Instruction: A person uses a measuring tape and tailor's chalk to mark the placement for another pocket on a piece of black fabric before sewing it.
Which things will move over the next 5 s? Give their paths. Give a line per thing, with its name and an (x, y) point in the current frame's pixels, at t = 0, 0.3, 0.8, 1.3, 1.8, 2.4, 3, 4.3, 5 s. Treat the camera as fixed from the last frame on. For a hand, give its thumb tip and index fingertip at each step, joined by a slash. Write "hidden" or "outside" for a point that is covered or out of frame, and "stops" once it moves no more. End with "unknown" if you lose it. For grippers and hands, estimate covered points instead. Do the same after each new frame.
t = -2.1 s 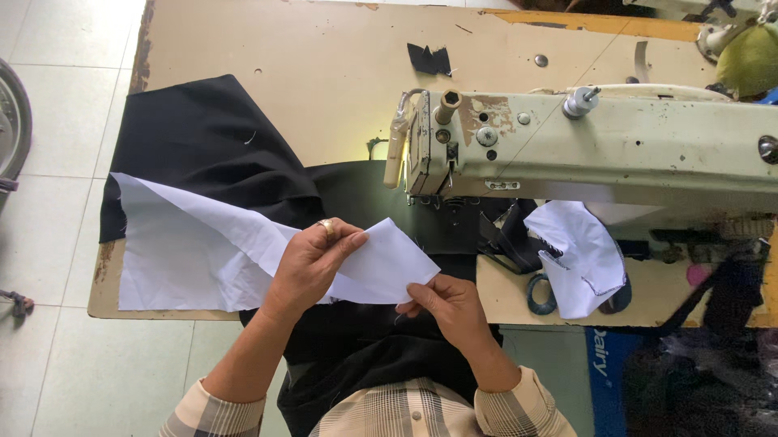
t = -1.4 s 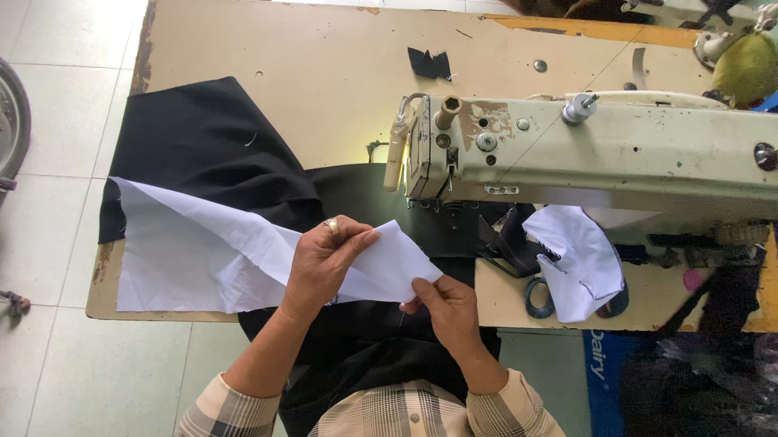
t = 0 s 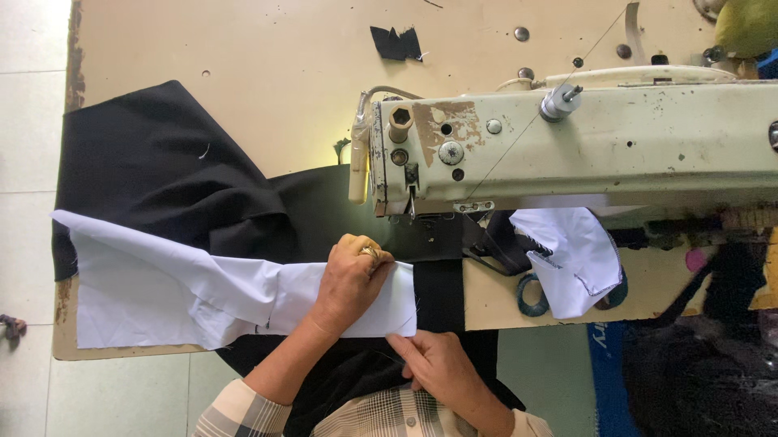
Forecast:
left hand: (392, 267)/(392, 267) (390, 267)/(392, 267) (387, 266)/(388, 265) (393, 267)/(392, 268) (376, 323)/(370, 313) (393, 266)/(395, 265) (382, 288)/(398, 271) (387, 294)/(398, 267) (399, 297)/(396, 273)
right hand: (392, 344)/(407, 374) (435, 300)/(434, 283) (422, 285)/(403, 274) (409, 295)/(400, 274) (425, 281)/(403, 266) (405, 282)/(420, 271) (423, 230)/(444, 223) (412, 235)/(421, 216) (408, 333)/(405, 323)

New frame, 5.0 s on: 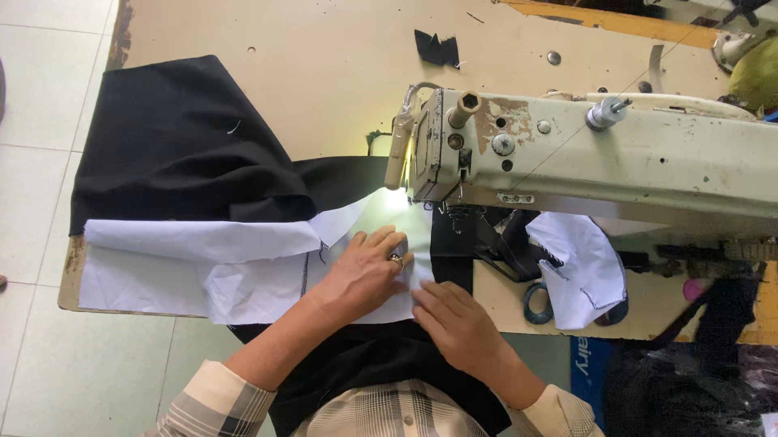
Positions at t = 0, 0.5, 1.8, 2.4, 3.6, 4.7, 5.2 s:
white pocket lining fabric: (258, 267) (258, 265) (260, 243) (264, 243) (257, 199) (260, 154) (255, 150)
large black fabric piece: (280, 200) (280, 200) (251, 143) (253, 137) (227, 99) (299, 234) (281, 233)
left hand: (409, 291)/(408, 268) (373, 336)/(399, 268) (413, 292)/(420, 237) (412, 286)/(420, 234) (404, 269)/(412, 239) (414, 227)/(394, 177) (401, 238)/(389, 218)
right hand: (419, 324)/(416, 315) (406, 287)/(410, 262) (414, 251)/(422, 217) (412, 243)/(428, 217) (416, 270)/(410, 255) (438, 238)/(424, 215) unknown

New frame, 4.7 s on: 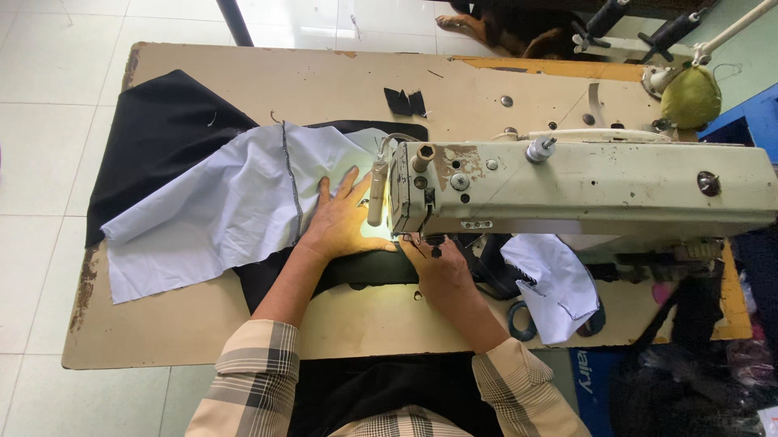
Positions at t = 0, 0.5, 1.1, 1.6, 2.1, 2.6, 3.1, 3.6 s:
white pocket lining fabric: (253, 204) (248, 201) (235, 226) (225, 273) (231, 273) (227, 275) (208, 277) (171, 328)
large black fabric piece: (292, 273) (277, 275) (265, 309) (270, 359) (266, 361) (266, 361) (335, 361) (302, 329)
black thread snips: hidden (463, 272) (463, 272) (463, 272) (397, 310) (400, 310) (433, 298) (397, 284)
left hand: (398, 258)/(376, 214) (387, 269)/(374, 252) (370, 323)/(378, 286) (384, 297)/(379, 292) (384, 293)/(382, 306) (373, 278)/(378, 296) (344, 263)/(337, 235) (337, 436)/outside

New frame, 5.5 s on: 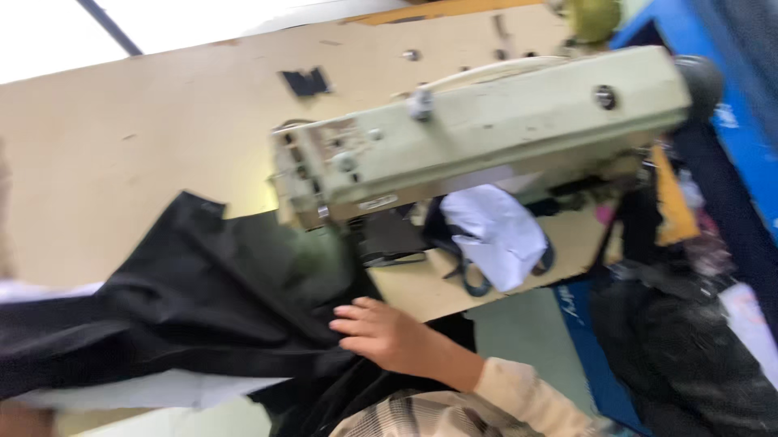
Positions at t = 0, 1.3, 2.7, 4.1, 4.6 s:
white pocket lining fabric: (146, 391) (171, 319) (192, 268) stops
large black fabric piece: (231, 303) (277, 292) (238, 287) stops
black pocket strips with white interfacing: hidden hidden hidden (674, 213) (348, 305)
pink tailor's chalk: (604, 214) (604, 214) (604, 214) (604, 214) (546, 239)
left hand: (80, 323)/(92, 307) (297, 220)/(289, 183) (338, 298)/(322, 256) (345, 332)/(347, 324) (348, 328)/(343, 302)
right hand: (348, 362)/(347, 351) (354, 296)/(379, 240) (340, 407)/(335, 349) (670, 251)/(678, 248) (584, 221)/(590, 217)

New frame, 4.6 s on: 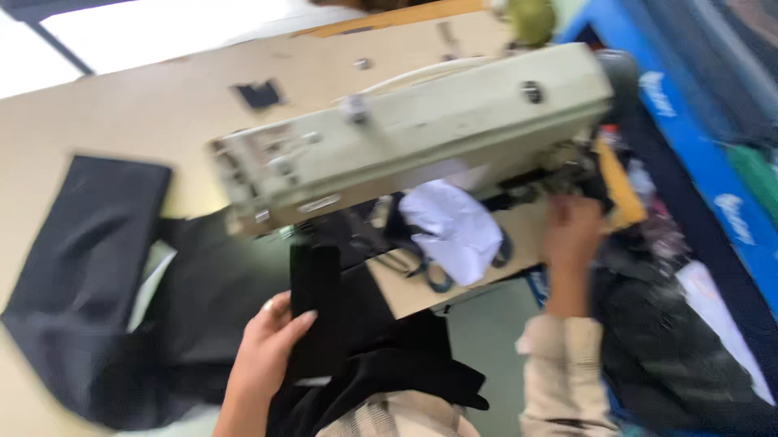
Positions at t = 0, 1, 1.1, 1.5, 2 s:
black pocket strips with white interfacing: (315, 303) (259, 325) (259, 325) (262, 323) (262, 330)
pink tailor's chalk: (505, 232) (367, 297) (347, 293) (337, 282) (340, 281)
left hand: (317, 326)/(312, 302) (198, 370)/(189, 358) (218, 374)/(206, 365) (273, 354)/(282, 343) (280, 354)/(286, 350)
right hand: (542, 211)/(548, 207) (370, 308)/(365, 293) (350, 304)/(348, 292) (340, 293)/(337, 281) (348, 287)/(343, 280)

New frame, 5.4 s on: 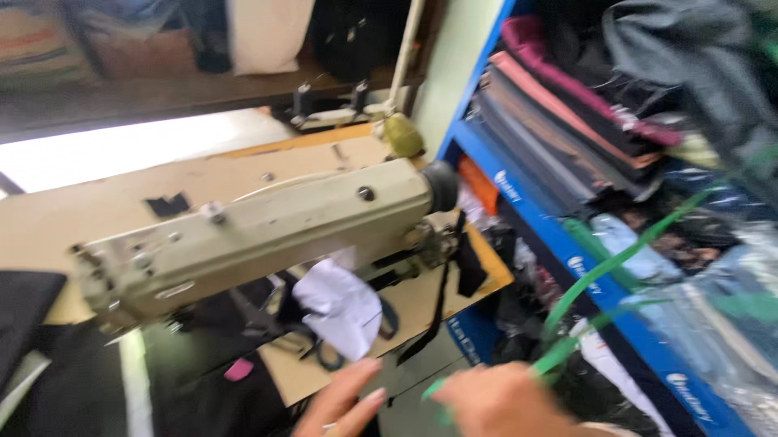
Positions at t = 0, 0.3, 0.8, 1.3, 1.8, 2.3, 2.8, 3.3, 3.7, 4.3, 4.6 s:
pink tailor's chalk: (238, 369) (238, 369) (238, 369) (238, 369) (238, 369) (238, 369) (238, 369) (238, 369) (237, 372) (170, 341) (170, 343)
green measuring tape: (559, 340) (333, 419) outside outside outside (202, 421) (207, 405) (192, 421) stops
left hand: (374, 418)/(371, 380) outside outside outside outside/(209, 424) outside outside (198, 411)/(171, 353) (203, 411)/(177, 355) (203, 411)/(189, 366) (201, 409)/(190, 376)
right hand: (471, 393)/(476, 406) outside outside outside outside (207, 361)/(217, 356) (223, 420)/(204, 407) (208, 422)/(185, 413) (239, 388)/(245, 359) (173, 340)/(177, 338) (181, 345)/(168, 343)

